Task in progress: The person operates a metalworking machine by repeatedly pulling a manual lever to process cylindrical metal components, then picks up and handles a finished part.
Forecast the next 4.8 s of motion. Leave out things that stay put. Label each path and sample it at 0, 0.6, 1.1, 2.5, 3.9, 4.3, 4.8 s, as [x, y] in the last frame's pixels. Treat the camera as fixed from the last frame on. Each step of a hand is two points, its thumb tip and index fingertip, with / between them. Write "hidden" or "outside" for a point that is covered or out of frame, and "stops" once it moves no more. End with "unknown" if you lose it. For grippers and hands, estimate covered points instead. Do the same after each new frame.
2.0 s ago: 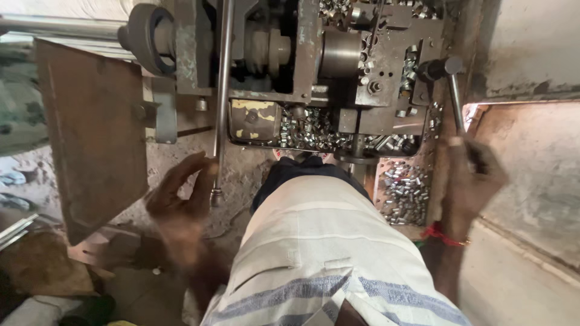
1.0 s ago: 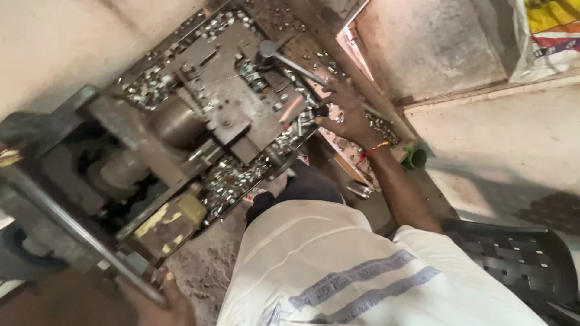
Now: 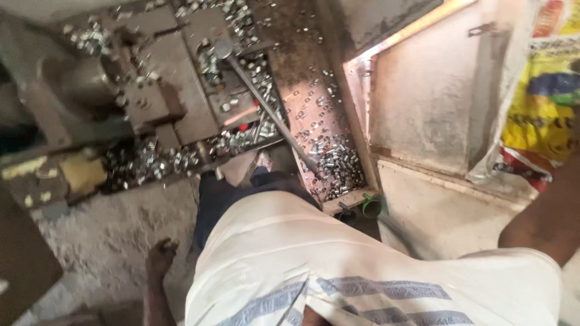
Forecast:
long steel lever: hidden [92, 58] [92, 58] [161, 111] [113, 111] [112, 131] [106, 137]
dark lever with round hub: [270, 113] [270, 113] [419, 117] [424, 85] [427, 112] stops
machine handwheel: [330, 141] [330, 141] [330, 141] [330, 141] [342, 147] [338, 148] [335, 148]
hinged metal shutter: [430, 100] [500, 203] [491, 115] stops
left hand: [190, 228]/[176, 222] [201, 176]/[199, 179] [120, 160]/[112, 136] [190, 202]/[181, 194] [55, 227]/[56, 205] [57, 234]/[40, 238] [79, 214]/[31, 239]
right hand: [431, 91]/[448, 78] [509, 151]/[517, 145] [405, 140]/[423, 126] [414, 110]/[424, 117] [342, 171]/[355, 157] [321, 154]/[328, 137] [309, 163]/[309, 166]

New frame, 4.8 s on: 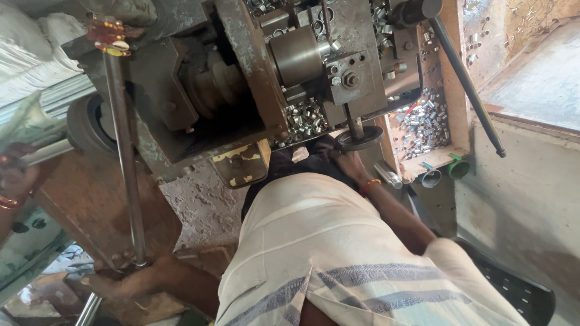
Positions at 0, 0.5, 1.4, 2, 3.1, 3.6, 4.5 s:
left hand: [124, 247]/[91, 277] [107, 265]/[82, 275] [91, 287]/[94, 272] [87, 282]/[95, 265] [93, 282]/[83, 265] [96, 280]/[87, 264] [92, 280]/[95, 265]
right hand: [330, 152]/[331, 154] [332, 157]/[337, 147] [344, 154]/[340, 164] [391, 139]/[366, 147] [377, 145]/[369, 136] [344, 146]/[341, 140] [389, 139]/[365, 149]

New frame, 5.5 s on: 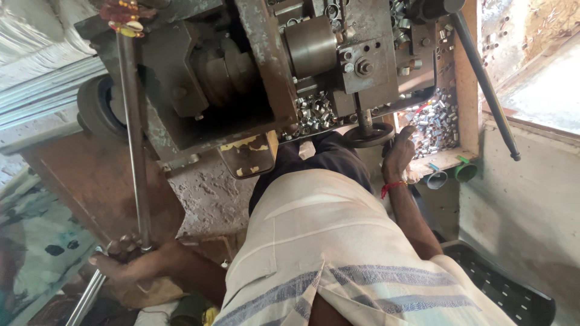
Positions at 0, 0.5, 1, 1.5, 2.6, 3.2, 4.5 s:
long steel lever: [137, 140] [150, 133] [141, 141] [148, 136] [135, 145] [134, 146] [132, 138]
left hand: [94, 265]/[110, 249] [140, 234]/[103, 258] [133, 231]/[94, 269] [123, 267]/[120, 244] [83, 273]/[88, 246] [80, 276]/[92, 250] [128, 234]/[87, 271]
right hand: [415, 128]/[387, 148] [348, 137]/[354, 141] [352, 139]/[349, 137] [377, 134]/[379, 126] [394, 131]/[371, 138] [408, 126]/[386, 148] [340, 139]/[342, 137]

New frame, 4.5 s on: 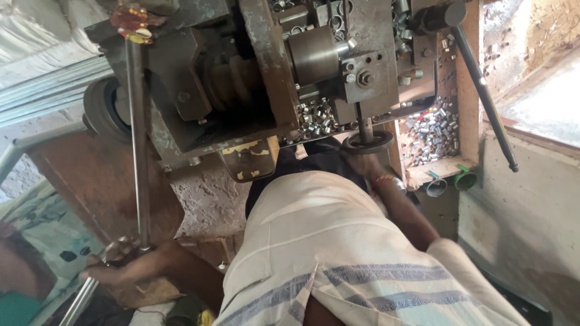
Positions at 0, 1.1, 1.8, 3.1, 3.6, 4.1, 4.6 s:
left hand: [132, 241]/[90, 277] [93, 260]/[106, 250] [128, 233]/[98, 255] [94, 260]/[108, 250] [92, 261]/[105, 246] [104, 260]/[95, 262] [98, 272]/[88, 262]
right hand: [341, 149]/[344, 147] [402, 142]/[379, 162] [357, 150]/[355, 153] [357, 148]/[352, 145] [402, 141]/[380, 141] [391, 141]/[377, 147] [381, 155]/[375, 160]

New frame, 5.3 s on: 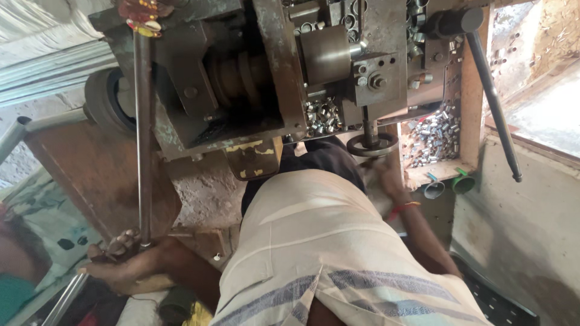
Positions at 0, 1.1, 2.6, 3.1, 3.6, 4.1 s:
right hand: [373, 160]/[370, 152] [413, 139]/[391, 161] [387, 151]/[384, 144] [401, 146]/[381, 143] [414, 141]/[389, 160] [350, 146]/[350, 141]

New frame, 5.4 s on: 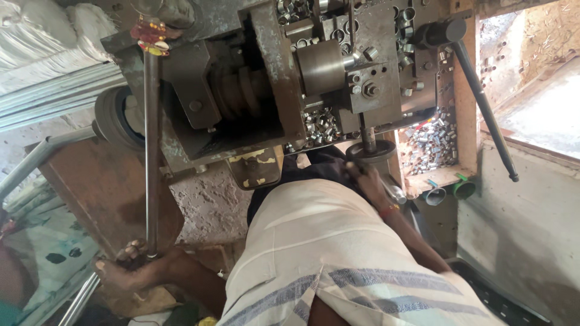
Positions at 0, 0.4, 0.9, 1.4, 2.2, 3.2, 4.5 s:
left hand: [116, 253]/[97, 274] [114, 264]/[99, 259] [124, 257]/[105, 260] [123, 245]/[88, 268] [129, 245]/[103, 263] [108, 268]/[98, 261] [137, 238]/[106, 267]
right hand: [352, 166]/[351, 165] [406, 147]/[381, 167] [410, 143]/[386, 165] [382, 157]/[381, 153] [377, 165]/[376, 151] [415, 146]/[389, 167] [356, 171]/[351, 174]

